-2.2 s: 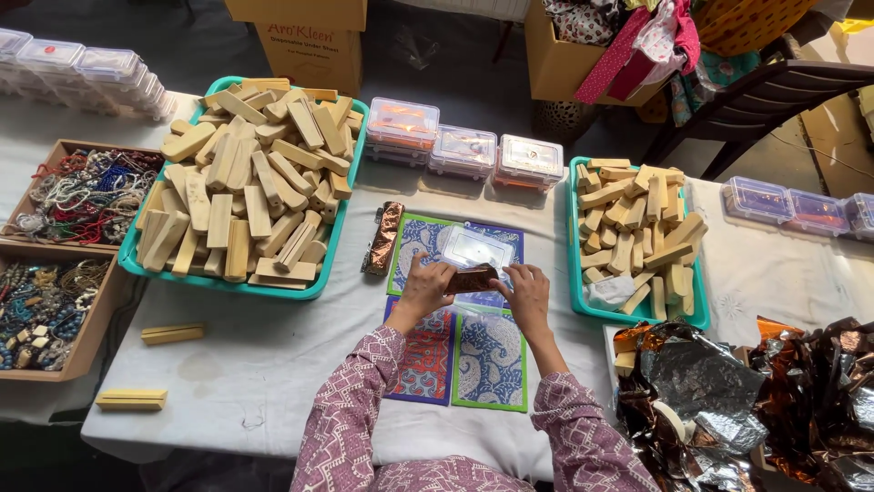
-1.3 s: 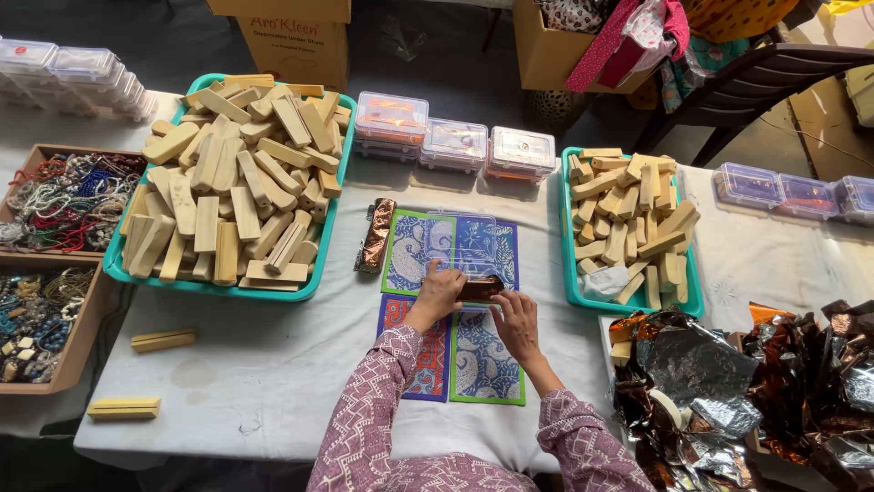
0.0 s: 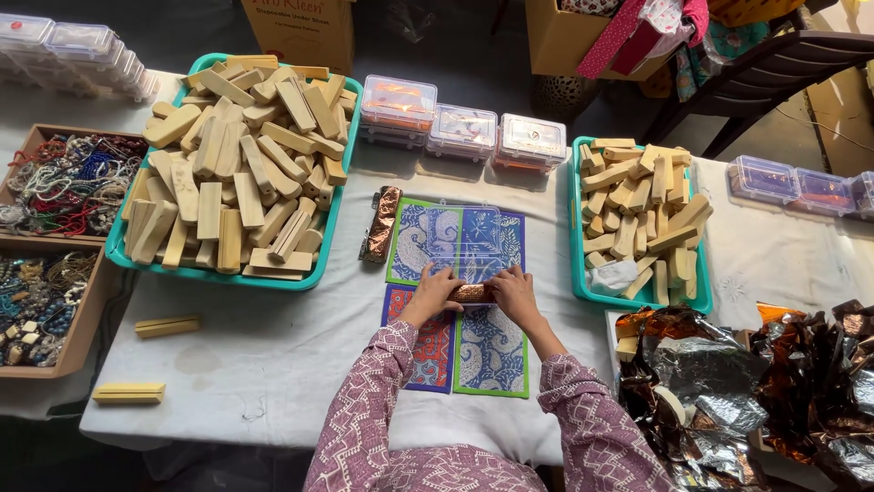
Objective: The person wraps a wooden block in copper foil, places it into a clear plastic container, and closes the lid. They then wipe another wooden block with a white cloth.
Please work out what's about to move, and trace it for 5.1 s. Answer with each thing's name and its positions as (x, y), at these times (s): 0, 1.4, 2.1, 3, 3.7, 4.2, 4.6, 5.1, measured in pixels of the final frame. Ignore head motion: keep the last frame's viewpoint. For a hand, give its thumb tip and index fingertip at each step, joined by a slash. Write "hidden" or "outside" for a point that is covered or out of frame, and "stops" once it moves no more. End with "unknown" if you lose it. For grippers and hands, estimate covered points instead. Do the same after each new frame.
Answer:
clear plastic container with hinged lid: (477, 277) (457, 283) (455, 283) (460, 274) (460, 290) stops
copper foil-wrapped block: (472, 292) (454, 296) (452, 297) (455, 291) hidden hidden (459, 291) (468, 295)
copper foil-wrapped block: (382, 224) (382, 224) (382, 224) (384, 211) (465, 241) (479, 251) (476, 258) (466, 269)
left hand: (463, 312)/(466, 282) (438, 279)/(441, 270) (459, 299)/(436, 282) (392, 235)/(373, 228) (459, 262)/(461, 243) (472, 278)/(467, 245) (457, 306)/(458, 291) (455, 302)/(451, 292)
right hand: (491, 293)/(484, 281) (470, 311)/(468, 283) (470, 311)/(468, 283) (470, 306)/(467, 277) (478, 250)/(464, 248) (496, 256)/(479, 253) (505, 256)/(501, 254) (487, 258)/(485, 256)

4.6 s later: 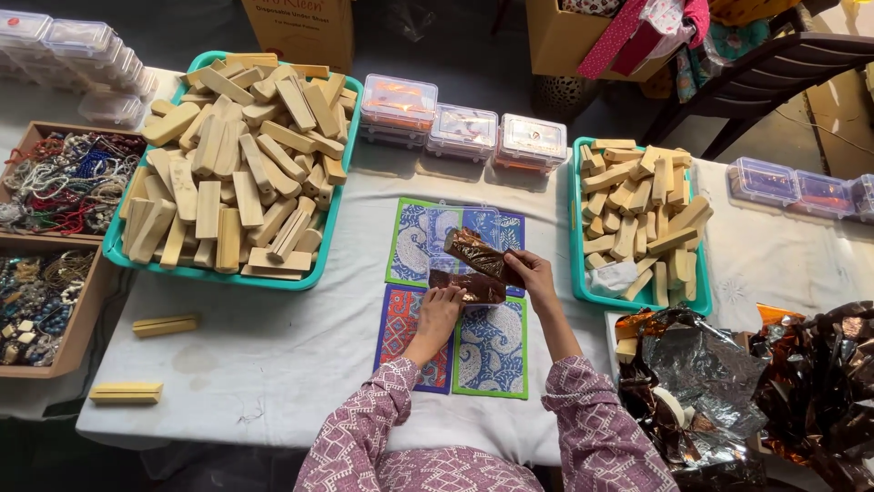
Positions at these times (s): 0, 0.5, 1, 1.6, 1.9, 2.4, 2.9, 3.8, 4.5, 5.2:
copper foil-wrapped block: (482, 256) (471, 267) (466, 269) (464, 262) (463, 270) (463, 278) (466, 278) (463, 279) (455, 280) (455, 280)
left hand: (463, 303)/(463, 288) (460, 299)/(456, 290) (454, 302)/(459, 286) (458, 303)/(461, 286) (455, 301)/(461, 282) (457, 283)/(456, 278) (455, 284)/(456, 266) (454, 283)/(455, 269) (436, 274)/(442, 257) (437, 271)/(436, 268)
right hand: (511, 254)/(507, 252) (492, 256)/(490, 253) (484, 258)/(483, 256) (484, 248)/(481, 247) (480, 262)/(480, 257) (472, 267)/(472, 263) (491, 265)/(490, 256) (482, 273)/(487, 252) (457, 292)/(458, 270) (457, 292)/(458, 269)

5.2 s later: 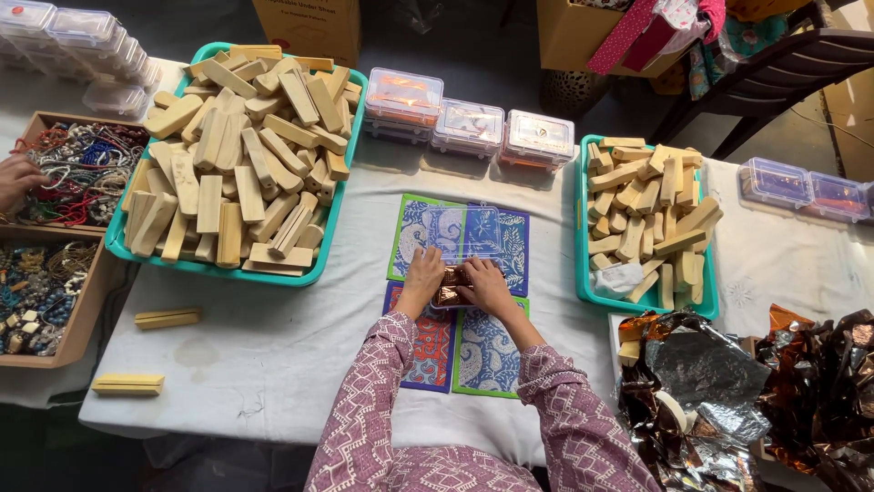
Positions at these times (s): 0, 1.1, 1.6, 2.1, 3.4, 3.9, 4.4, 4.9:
left hand: (438, 268)/(437, 265) (437, 283)/(437, 269) (441, 274)/(434, 255) (450, 282)/(434, 269) (442, 270)/(436, 262) (444, 272)/(436, 265) (434, 266)/(424, 256) (441, 279)/(425, 263)
right hand: (458, 290)/(459, 267) (458, 289)/(458, 268) (457, 290)/(458, 267) (466, 289)/(460, 268) (491, 256)/(512, 228) (495, 250)/(499, 231) (513, 244)/(502, 244) (498, 274)/(499, 258)

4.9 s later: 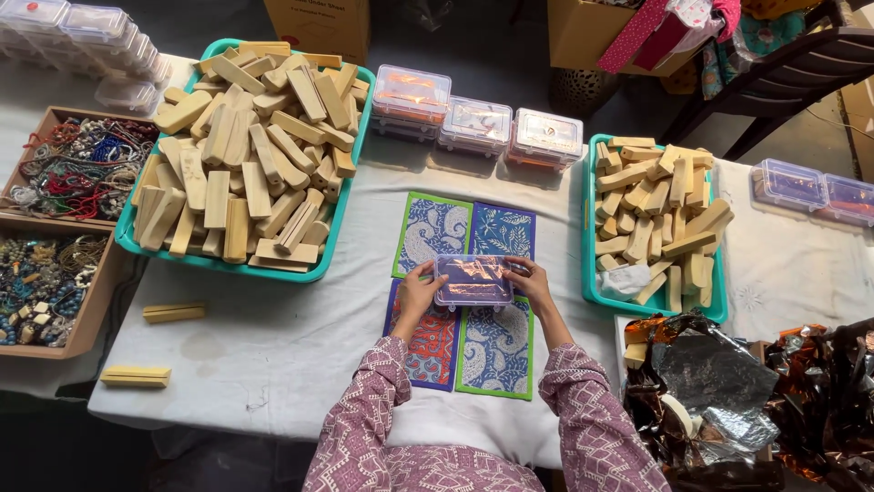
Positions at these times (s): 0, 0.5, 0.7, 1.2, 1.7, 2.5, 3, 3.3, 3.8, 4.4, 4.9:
white cloth: (623, 282) (623, 282) (623, 282) (623, 282) (629, 276) (501, 265) (493, 278) (456, 276) (541, 273) (616, 278) (616, 278)
left hand: (446, 276)/(431, 260) (454, 295)/(455, 265) (453, 312)/(455, 265) (453, 305)/(454, 264) (437, 314)/(428, 284) (432, 292)/(425, 280) (430, 291)/(428, 281) (429, 291)/(426, 283) (428, 290)/(426, 280) (427, 292)/(422, 280) (438, 285)/(432, 275)
right hand: (504, 272)/(505, 256) (496, 283)/(497, 258) (484, 320)/(494, 262) (488, 312)/(495, 259) (591, 272)/(605, 277) (473, 293)/(475, 265) (485, 311)/(468, 296) (452, 298)/(444, 294) (549, 281)/(543, 279) (507, 306)/(521, 292) (503, 299)/(505, 288)

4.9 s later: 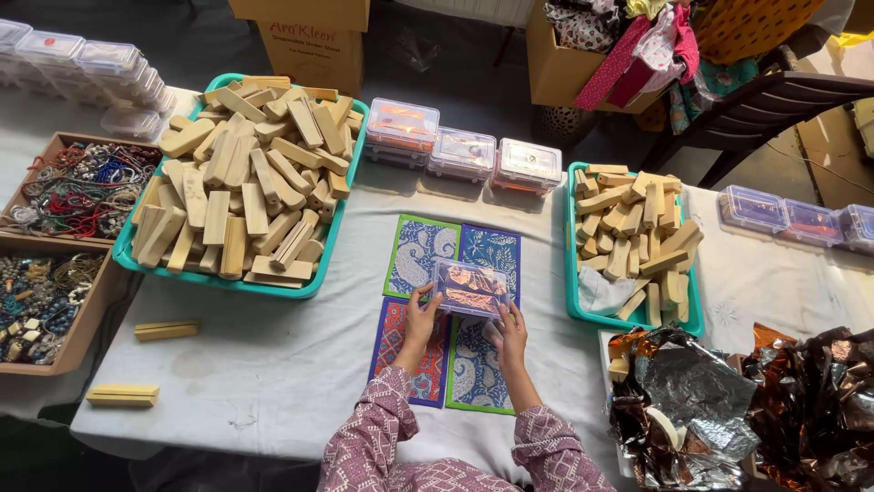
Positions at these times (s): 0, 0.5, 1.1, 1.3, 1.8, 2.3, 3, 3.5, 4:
clear plastic container with hinged lid: (470, 288) (476, 272) (484, 148) (474, 142) (475, 137) (480, 123) stops
copper foil-wrapped block: (470, 299) (476, 280) hidden hidden hidden hidden hidden hidden hidden
copper foil-wrapped block: (472, 279) (476, 260) hidden hidden hidden hidden hidden hidden hidden
left hand: (440, 294)/(434, 284) (436, 291)/(424, 269) (432, 292)/(423, 268) (433, 290)/(422, 266) (433, 162)/(430, 123) (426, 160)/(427, 127) (425, 164)/(427, 129) (457, 251)/(447, 219) (444, 338)/(442, 317)
right hand: (502, 308)/(504, 299) (485, 289)/(488, 290) (495, 160)/(500, 165) (486, 153)/(491, 158) (481, 155)/(490, 166) (488, 148)/(513, 154) (511, 188)/(517, 160) (480, 217)/(497, 196) (466, 325)/(477, 299)

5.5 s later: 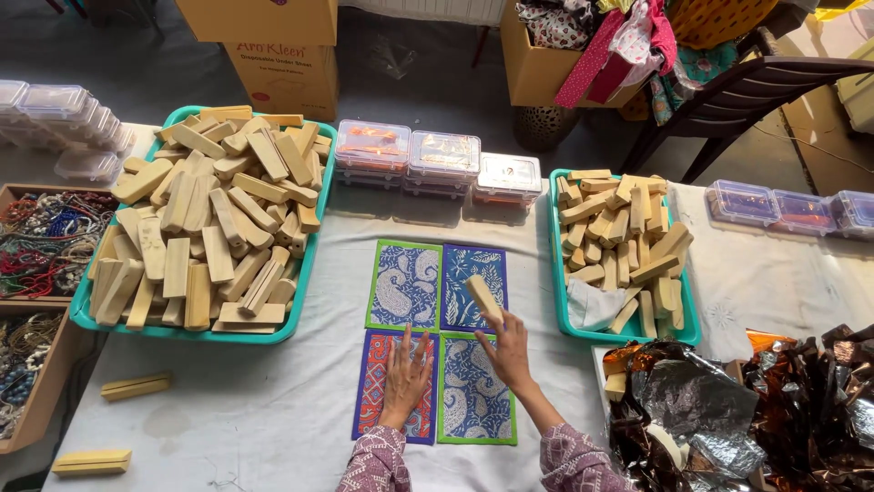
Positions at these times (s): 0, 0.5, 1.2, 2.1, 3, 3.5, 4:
white cloth: (595, 303) (595, 303) (595, 303) (595, 303) (572, 293) (456, 310) (447, 346)
pale wooden block: (483, 298) (439, 331) stops
pale wooden block: hidden hidden hidden (435, 340) (443, 349) (457, 336) (439, 315)
left hand: (432, 358)/(425, 328) (431, 359)/(424, 329) (432, 357)/(426, 329) (434, 358)/(420, 329) (426, 357)/(420, 341) (456, 352)/(446, 335) (443, 350)/(407, 297)
right hand: (475, 332)/(483, 313) (588, 264)/(608, 250) (566, 249)/(568, 225) (443, 371)/(437, 347) (578, 299)/(584, 295) (473, 312)/(477, 304) (457, 341)/(455, 328)

